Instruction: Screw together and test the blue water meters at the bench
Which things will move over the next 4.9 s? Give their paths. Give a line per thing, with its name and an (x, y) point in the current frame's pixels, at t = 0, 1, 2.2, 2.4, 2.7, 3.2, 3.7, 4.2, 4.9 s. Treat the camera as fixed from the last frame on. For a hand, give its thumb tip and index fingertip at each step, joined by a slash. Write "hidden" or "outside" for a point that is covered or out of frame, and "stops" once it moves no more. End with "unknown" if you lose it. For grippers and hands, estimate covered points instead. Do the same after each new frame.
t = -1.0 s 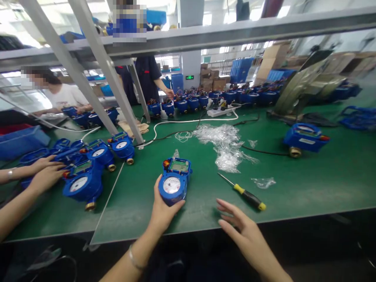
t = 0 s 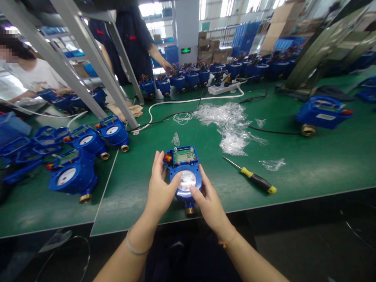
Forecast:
blue water meter: (184, 175) (187, 174) (192, 174) (193, 175) (198, 175) (198, 176) (196, 175) stops
yellow and black screwdriver: (250, 175) (250, 175) (245, 176) (234, 194) (220, 214) (216, 212) (224, 213) (221, 215) (220, 212)
left hand: (180, 171)/(163, 152) (180, 176)/(162, 146) (183, 198)/(190, 183) (179, 189)/(183, 174) (184, 183)/(184, 166) (187, 187)/(185, 171) (185, 187)/(185, 171) (187, 189)/(186, 171) (190, 191)/(187, 172)
right hand: (190, 184)/(198, 163) (188, 186)/(198, 163) (247, 181)/(248, 174) (235, 200)/(235, 193) (225, 220)/(223, 214) (220, 219)/(220, 213) (226, 221)/(225, 212) (221, 222)/(223, 216) (222, 220)/(223, 213)

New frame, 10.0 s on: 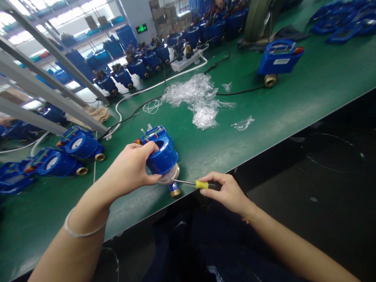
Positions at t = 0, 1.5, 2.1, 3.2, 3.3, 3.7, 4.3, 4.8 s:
yellow and black screwdriver: (201, 185) (212, 142) (205, 129) stops
clear plastic film piece: hidden hidden hidden (157, 174) (156, 175) (160, 175) (183, 160) (210, 109)
left hand: (162, 173)/(157, 159) (164, 171)/(157, 156) (164, 159)/(159, 149) (150, 172)/(148, 166) (151, 172)/(150, 169) (157, 158)/(149, 143) (159, 155)/(149, 153) (164, 169)/(156, 165)
right hand: (200, 190)/(198, 183) (203, 155)/(201, 146) (168, 167)/(167, 171) (159, 167)/(162, 173) (157, 169)/(161, 173) (162, 166)/(165, 174) (181, 148)/(180, 149) (206, 108)/(205, 107)

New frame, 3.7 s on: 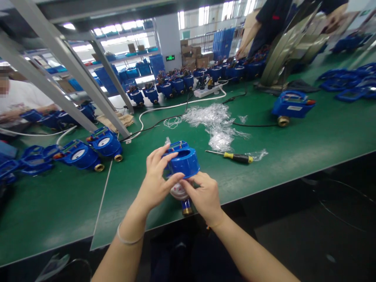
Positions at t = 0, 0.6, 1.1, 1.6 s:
blue water meter: (182, 170) (184, 174) (184, 176) (184, 179)
clear plastic film piece: (178, 188) (198, 178) (231, 138) (219, 142)
left hand: (181, 171)/(175, 156) (184, 169)/(175, 165) (184, 183)/(177, 178) (190, 197)/(180, 183)
right hand: (181, 180)/(182, 187) (197, 166)/(197, 167) (227, 136)/(225, 135) (205, 150)/(215, 139)

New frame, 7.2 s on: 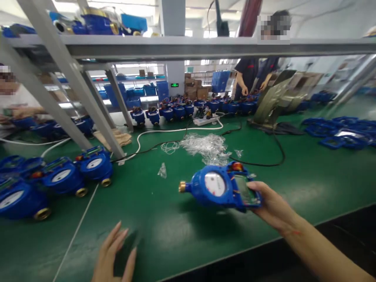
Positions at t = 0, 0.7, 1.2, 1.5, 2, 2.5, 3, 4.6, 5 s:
blue water meter: (222, 188) (155, 253) (158, 236) (162, 221) stops
yellow and black screwdriver: hidden (222, 202) (218, 197) (221, 194) (206, 203) (177, 215) (178, 216) stops
right hand: (245, 182)/(236, 181) (162, 217)/(162, 218) (222, 196)/(225, 189) (226, 198)/(230, 191) (212, 208)/(213, 200) (169, 228)/(177, 214) (168, 231)/(175, 216) stops

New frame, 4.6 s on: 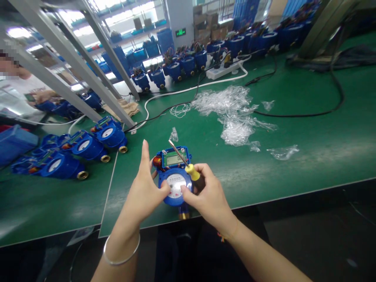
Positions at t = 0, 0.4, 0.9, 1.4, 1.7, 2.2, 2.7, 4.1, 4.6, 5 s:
yellow and black screwdriver: (192, 172) (192, 171) (192, 170) (191, 169) (192, 168) (201, 170) (233, 202) (212, 224) (210, 224) (224, 226)
left hand: (171, 180)/(144, 140) (170, 179)/(143, 146) (179, 170)/(171, 141) (176, 169)/(175, 150) (177, 170)/(168, 147) (169, 203)/(164, 188) (169, 198)/(171, 185) (166, 188)/(167, 176) stops
right hand: (182, 186)/(188, 173) (182, 186)/(189, 173) (183, 185)/(189, 171) (183, 182)/(189, 170) (183, 182)/(189, 169) (190, 177)/(199, 169) (225, 205)/(225, 198) (211, 222)/(206, 213) (212, 225)/(206, 218) (221, 224)/(216, 216)

